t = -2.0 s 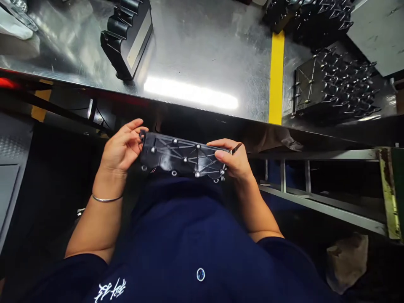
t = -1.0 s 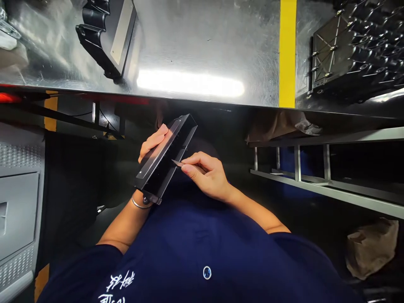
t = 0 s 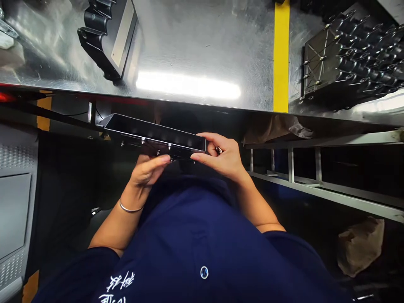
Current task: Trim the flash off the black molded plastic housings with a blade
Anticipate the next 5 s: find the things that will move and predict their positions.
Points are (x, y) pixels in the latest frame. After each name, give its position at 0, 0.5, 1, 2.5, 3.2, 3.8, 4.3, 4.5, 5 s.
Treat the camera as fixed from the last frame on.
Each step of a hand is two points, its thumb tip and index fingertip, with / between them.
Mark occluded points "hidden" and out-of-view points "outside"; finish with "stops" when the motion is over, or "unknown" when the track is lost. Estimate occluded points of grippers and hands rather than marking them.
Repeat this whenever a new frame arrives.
black molded plastic housing: (155, 140) (116, 122) (70, 131) (170, 167) (165, 195) (176, 173) (178, 170) (180, 146) (181, 153)
slim metal trimming blade: (218, 151) (186, 145) (201, 143) (217, 126) (231, 139) (200, 129) (210, 128) (209, 133) (215, 155)
left hand: (169, 153)/(166, 145) (157, 130)/(142, 118) (131, 133)/(128, 116) (171, 167)/(181, 156) (165, 186)/(184, 179) (176, 166)/(184, 156) (178, 164)/(188, 153) (181, 162)/(169, 136) (181, 169)/(165, 145)
right hand: (189, 157)/(193, 137) (190, 148)/(190, 148) (199, 145)/(201, 152) (216, 129)/(217, 131) (211, 158)/(212, 154) (202, 130)/(198, 137) (212, 130)/(207, 140) (211, 138)/(207, 141) (197, 166)/(218, 158)

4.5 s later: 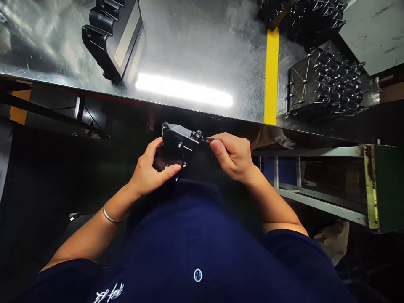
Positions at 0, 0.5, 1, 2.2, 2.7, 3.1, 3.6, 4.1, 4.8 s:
black molded plastic housing: (178, 150) (179, 157) (181, 159) (181, 171) (176, 173) (172, 175) (174, 174) (183, 170) (167, 157)
slim metal trimming blade: (209, 140) (212, 161) (224, 156) (209, 176) (206, 173) (206, 170) (201, 168) (206, 154) (212, 136)
left hand: (179, 166)/(168, 140) (178, 174)/(163, 148) (179, 175)/(169, 145) (168, 175)/(175, 157) (168, 178)/(174, 170) (169, 173)/(179, 166) (170, 171)/(181, 163) (177, 178)/(183, 159) (167, 153)/(171, 152)
right hand: (211, 146)/(206, 147) (196, 171)/(215, 164) (196, 172)/(215, 167) (205, 183)/(217, 180) (193, 192)/(210, 171) (189, 187)/(205, 169) (189, 183)/(204, 170) (190, 183)/(194, 170) (204, 142)/(197, 141)

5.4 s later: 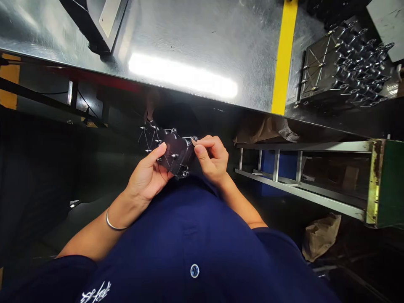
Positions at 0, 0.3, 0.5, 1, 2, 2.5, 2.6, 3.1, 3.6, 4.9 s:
black molded plastic housing: (169, 151) (171, 156) (167, 150) (162, 146) (165, 150) (166, 151) (164, 157) (179, 134) (154, 140) (162, 146)
slim metal trimming blade: (194, 144) (209, 132) (198, 147) (198, 151) (204, 160) (203, 159) (223, 143) (243, 137) (203, 145) (200, 167)
left hand: (165, 145)/(169, 143) (170, 152)/(170, 151) (166, 146)/(169, 144) (168, 162)/(173, 154) (169, 153)/(175, 153) (166, 148)/(173, 150) (164, 145)/(180, 154) (153, 149)/(158, 154) (155, 139)/(155, 150) (164, 158)/(166, 163)
right hand: (196, 147)/(195, 147) (208, 136)/(207, 141) (202, 151)/(201, 152) (201, 151)/(197, 161) (188, 178)/(204, 167) (193, 168)/(203, 164) (205, 152)/(206, 146) (211, 146)/(215, 124) (193, 144)/(190, 146) (188, 180)/(209, 165)

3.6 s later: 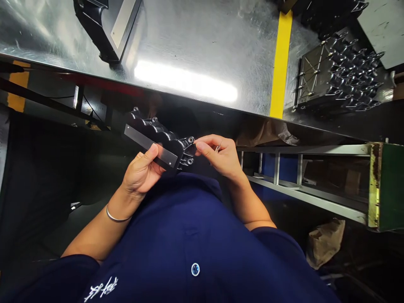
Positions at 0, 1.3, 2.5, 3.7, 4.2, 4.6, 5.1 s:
black molded plastic housing: (158, 141) (166, 147) (164, 146) (163, 147) (164, 148) (166, 151) (171, 160)
slim metal trimming blade: (205, 146) (202, 168) (199, 172) (197, 174) (198, 164) (197, 154) (216, 145)
left hand: (158, 141)/(159, 152) (168, 159)/(169, 164) (166, 161)/(168, 168) (165, 162)/(165, 168) (166, 156)/(163, 162) (164, 152)/(164, 156) (160, 157)/(168, 149)
right hand: (196, 146)/(192, 148) (191, 180)/(211, 167) (188, 186)/(209, 171) (185, 187)/(207, 174) (186, 175)/(206, 168) (190, 159)/(201, 161) (197, 152)/(208, 156)

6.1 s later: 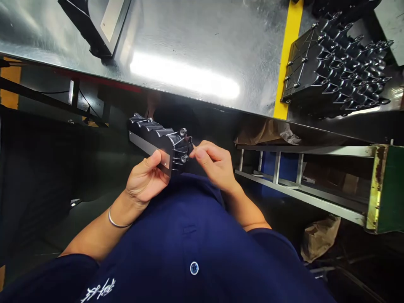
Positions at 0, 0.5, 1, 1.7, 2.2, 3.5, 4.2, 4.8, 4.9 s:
black molded plastic housing: (169, 154) (170, 151) (167, 149) (165, 157) (165, 150) (164, 146) (165, 150) (173, 155) (170, 160)
slim metal trimming blade: (193, 146) (199, 141) (195, 147) (219, 129) (194, 155) (216, 132) (192, 157) (202, 168) (215, 158)
right hand: (195, 151)/(191, 161) (199, 148)/(190, 154) (194, 152)/(186, 153) (215, 131)/(206, 136) (195, 157)/(189, 158) (214, 136)/(203, 140) (196, 155)/(187, 169) (213, 145)/(203, 164) (226, 135)/(212, 157)

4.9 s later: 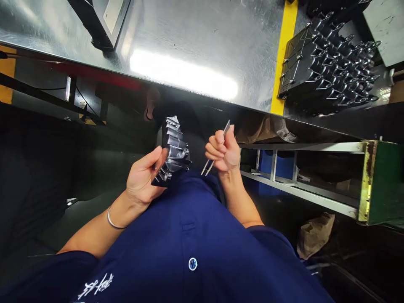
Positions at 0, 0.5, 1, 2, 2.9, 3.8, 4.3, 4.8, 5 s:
black molded plastic housing: (172, 151) (120, 123) (123, 127) (139, 135) (164, 140) (176, 149) (176, 150) (187, 161) (195, 150)
slim metal trimming blade: (216, 149) (191, 151) (190, 150) (195, 148) (212, 153) (237, 140) (238, 140) (224, 160) (223, 164)
left hand: (161, 148)/(165, 147) (165, 147)/(154, 150) (167, 149)/(159, 148) (172, 146)/(167, 151) (179, 150)/(179, 149) (181, 154)/(183, 153) (181, 153)/(183, 152) (177, 148)/(182, 153) (176, 152)/(177, 149)
right hand: (227, 126)/(213, 149) (192, 155)/(191, 164) (193, 148)/(191, 155) (197, 149)/(194, 155) (204, 172)/(209, 158) (198, 182)/(215, 165) (195, 179)/(218, 164) (200, 172)/(191, 154) (195, 167)/(196, 137)

